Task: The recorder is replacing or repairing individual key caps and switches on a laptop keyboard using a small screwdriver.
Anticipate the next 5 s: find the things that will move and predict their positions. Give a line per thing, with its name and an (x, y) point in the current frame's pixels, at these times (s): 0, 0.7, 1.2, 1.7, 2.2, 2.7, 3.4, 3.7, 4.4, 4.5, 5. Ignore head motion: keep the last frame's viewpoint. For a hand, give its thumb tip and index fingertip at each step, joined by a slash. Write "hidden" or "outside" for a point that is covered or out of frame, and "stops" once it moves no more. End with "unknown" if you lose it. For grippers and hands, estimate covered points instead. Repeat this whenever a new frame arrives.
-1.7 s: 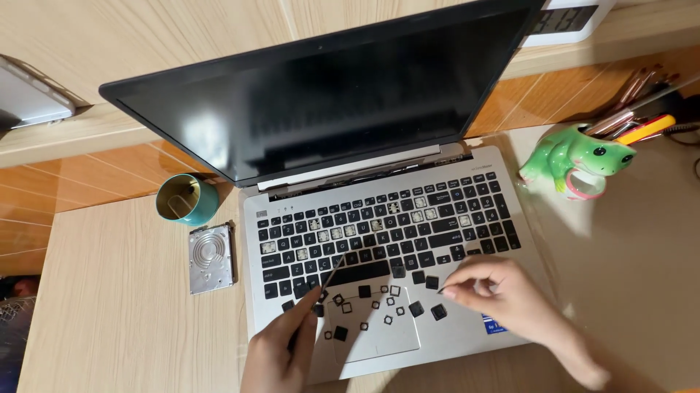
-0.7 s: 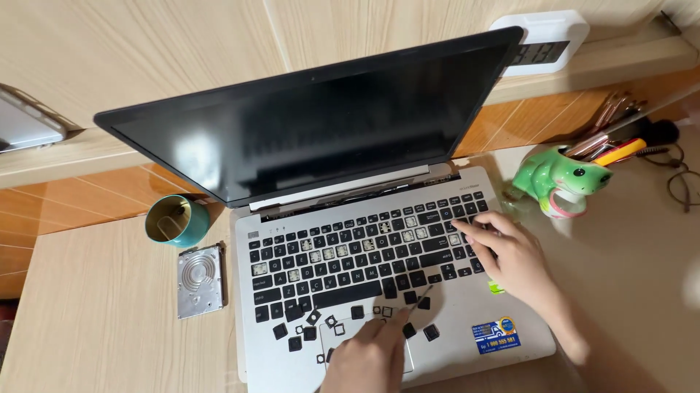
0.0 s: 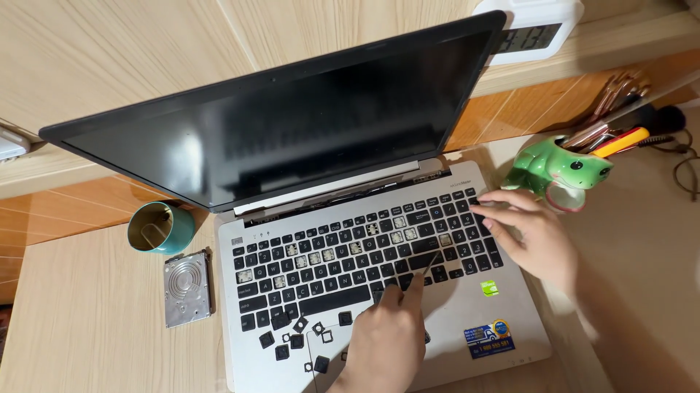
yellow-handled screwdriver: (421, 276) (429, 262) (424, 259) (429, 262) (429, 257) (428, 253) (425, 249) (423, 254) (421, 250) (416, 251) (330, 325)
square black keycap: (441, 226) (441, 226) (441, 226) (441, 226) (441, 226) (441, 226) (441, 226) (440, 229) (445, 230) (451, 226) (426, 333)
left hand: (412, 323)/(416, 277) (425, 302)/(424, 257) (417, 307)/(417, 258) (430, 304)/(426, 258) (421, 225)/(421, 228) (423, 298)/(423, 254) (416, 282)/(418, 265) (407, 298)/(417, 252) (413, 286)/(419, 247) (396, 292)/(412, 249) (322, 358)/(327, 324)
right hand: (488, 222)/(474, 208) (450, 234)/(441, 220) (452, 235)/(440, 221) (446, 233)/(441, 220) (457, 230)/(452, 224) (447, 234)/(443, 220) (456, 225)/(452, 220) (452, 228)/(447, 221) (452, 229)/(453, 222) (457, 230)/(459, 223) (436, 341)/(439, 335)

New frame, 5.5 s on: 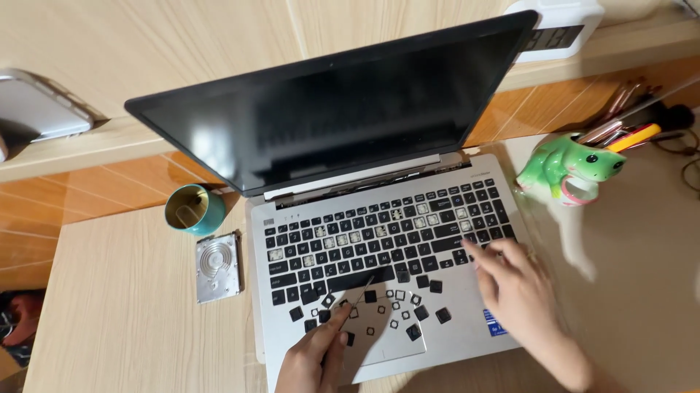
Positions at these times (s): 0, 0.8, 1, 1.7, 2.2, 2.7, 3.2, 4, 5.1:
yellow-handled screwdriver: (351, 308) (368, 299) (375, 303) (453, 232) (455, 225) (456, 224) (457, 229) (456, 228) (457, 207)
left hand: (341, 337)/(346, 308) (353, 326)/(362, 299) (359, 325)/(369, 303) (437, 271)/(449, 229) (445, 255)/(452, 221) (445, 257)/(453, 221) (451, 259)/(456, 218) (446, 259)/(457, 219) (444, 218)/(453, 205)
right hand: (476, 273)/(467, 250) (489, 235)/(461, 212) (492, 236)/(464, 215) (494, 201)/(480, 191) (483, 203)/(478, 190) stops

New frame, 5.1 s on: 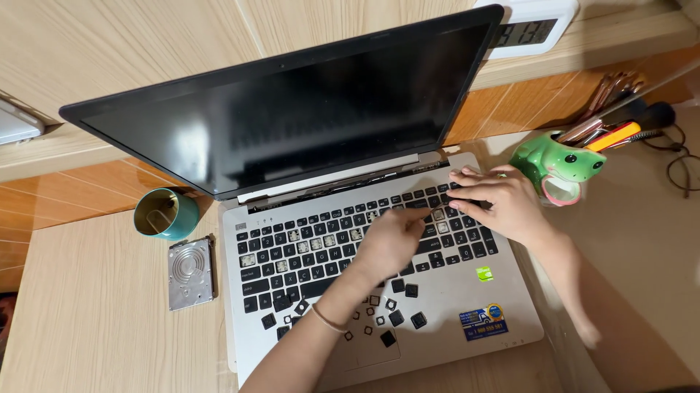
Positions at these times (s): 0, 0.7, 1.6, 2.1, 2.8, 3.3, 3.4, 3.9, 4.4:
yellow-handled screwdriver: (431, 210) (434, 225) (436, 233) (432, 231) (421, 237) (412, 243) (394, 262) (335, 322) (415, 331)
square black keycap: (434, 202) (434, 202) (434, 202) (434, 202) (452, 205) (465, 207) (460, 244) (445, 295) (430, 298)
left hand: (418, 221)/(427, 207) (418, 260)/(429, 223) (428, 266)/(433, 225) (425, 265)/(428, 223) (440, 231)/(440, 231) (398, 272)/(409, 239) (381, 290)/(390, 261) (320, 340)/(334, 317) (397, 361)/(404, 333)
right hand: (455, 203)/(454, 192) (460, 202)/(456, 195) (458, 201)/(457, 193) (455, 200)/(456, 192) (461, 201)/(455, 193) (471, 208)/(469, 201) (471, 244)/(466, 241) (454, 298)/(458, 303) (440, 297)/(451, 294)

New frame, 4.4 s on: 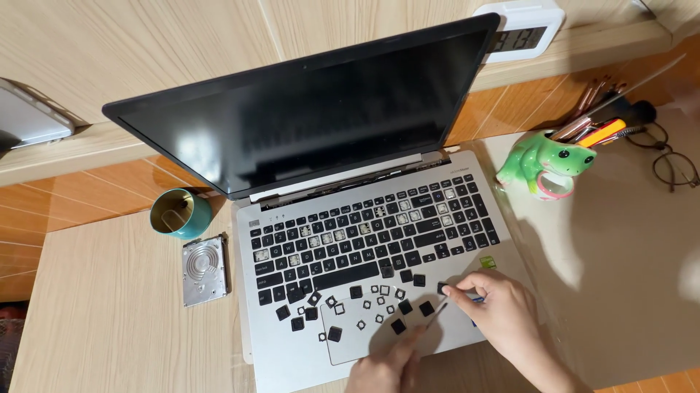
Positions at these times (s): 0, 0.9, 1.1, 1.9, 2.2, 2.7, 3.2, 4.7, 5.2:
yellow-handled screwdriver: (427, 324) (403, 324) (410, 326) (414, 334) (416, 323) (413, 240) (412, 222) (407, 227) (373, 275)
wide black keycap: (421, 200) (421, 200) (421, 200) (421, 200) (421, 200) (421, 200) (421, 200) (426, 192) (442, 272)
left hand: (411, 354)/(416, 326) (390, 351)/(397, 329) (392, 349)/(401, 326) (402, 352)/(409, 334) (401, 347)/(408, 326) (410, 282)/(409, 239) (405, 252)/(403, 214) (396, 260)/(403, 227) (364, 304)/(368, 277)
right hand: (450, 289)/(460, 286) (509, 258)/(478, 245) (493, 271)/(468, 255) (464, 264)/(450, 253) (449, 222)/(425, 205) (438, 212)/(428, 199) (438, 209)/(433, 198) (435, 193)/(435, 187) (456, 272)/(449, 267)

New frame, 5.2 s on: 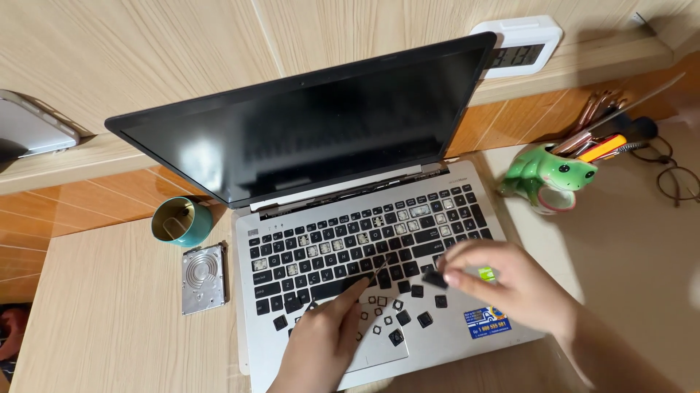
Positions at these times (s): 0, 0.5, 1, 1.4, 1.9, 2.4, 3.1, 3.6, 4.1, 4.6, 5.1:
yellow-handled screwdriver: (367, 281) (357, 313) (354, 321) (349, 318) (340, 314) (343, 314) (353, 315) (355, 315) (390, 311) (414, 305) (416, 308)
wide black keycap: (435, 279) (438, 328) (440, 271) (449, 279) (439, 282) (446, 285) (441, 282) (441, 275) (443, 287) (438, 308) (440, 300)
left hand: (358, 310)/(362, 282) (345, 335)/(358, 306) (344, 349)/(352, 317) (338, 343)/(344, 321) (331, 337)/(337, 315) (331, 338)/(338, 316) (341, 339)/(348, 318) (343, 339)/(349, 318) (409, 326)/(406, 320) (433, 325)/(433, 306) (436, 314)/(435, 308)
right hand: (450, 280)/(444, 274) (463, 325)/(454, 328) (453, 277)/(455, 272) (458, 282)/(459, 274) (447, 288)/(452, 282) (455, 291)/(455, 283) (455, 286)/(450, 272) (449, 283)/(446, 267) (458, 298)/(452, 278) (455, 324)/(449, 317) (453, 313)/(455, 306)

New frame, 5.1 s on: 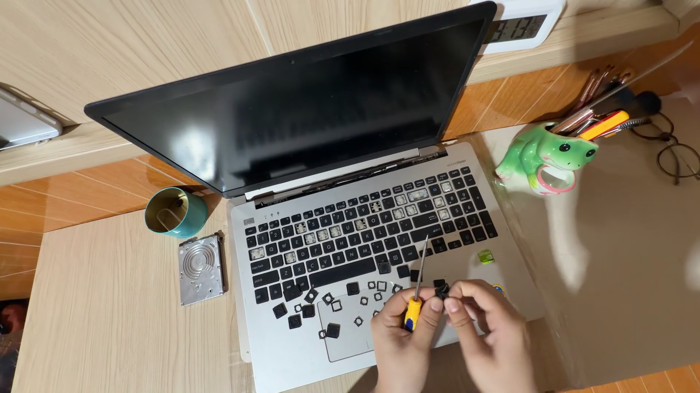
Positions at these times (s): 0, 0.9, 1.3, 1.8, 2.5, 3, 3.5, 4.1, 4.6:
yellow-handled screwdriver: (417, 297) (409, 295) (419, 302) (422, 276) (414, 270) (386, 276) (363, 281) (349, 284) (367, 287)
wide black keycap: (441, 289) (440, 295) (445, 295) (438, 274) (424, 262) stops
left hand: (438, 303)/(436, 296) (429, 308)/(431, 299) (442, 311)/(439, 298) (438, 284)/(429, 273) (414, 283)/(410, 264) (389, 284)/(387, 265) (367, 290)/(360, 273) (347, 296)/(346, 272) (366, 301)/(366, 279)
right hand: (454, 301)/(456, 295) (451, 315)/(452, 291) (459, 306)/(457, 292) (450, 293)/(448, 281) (490, 255)/(472, 231) (489, 265)/(468, 235) (486, 204)/(465, 188) (457, 192)/(440, 173) (454, 205)/(421, 179)

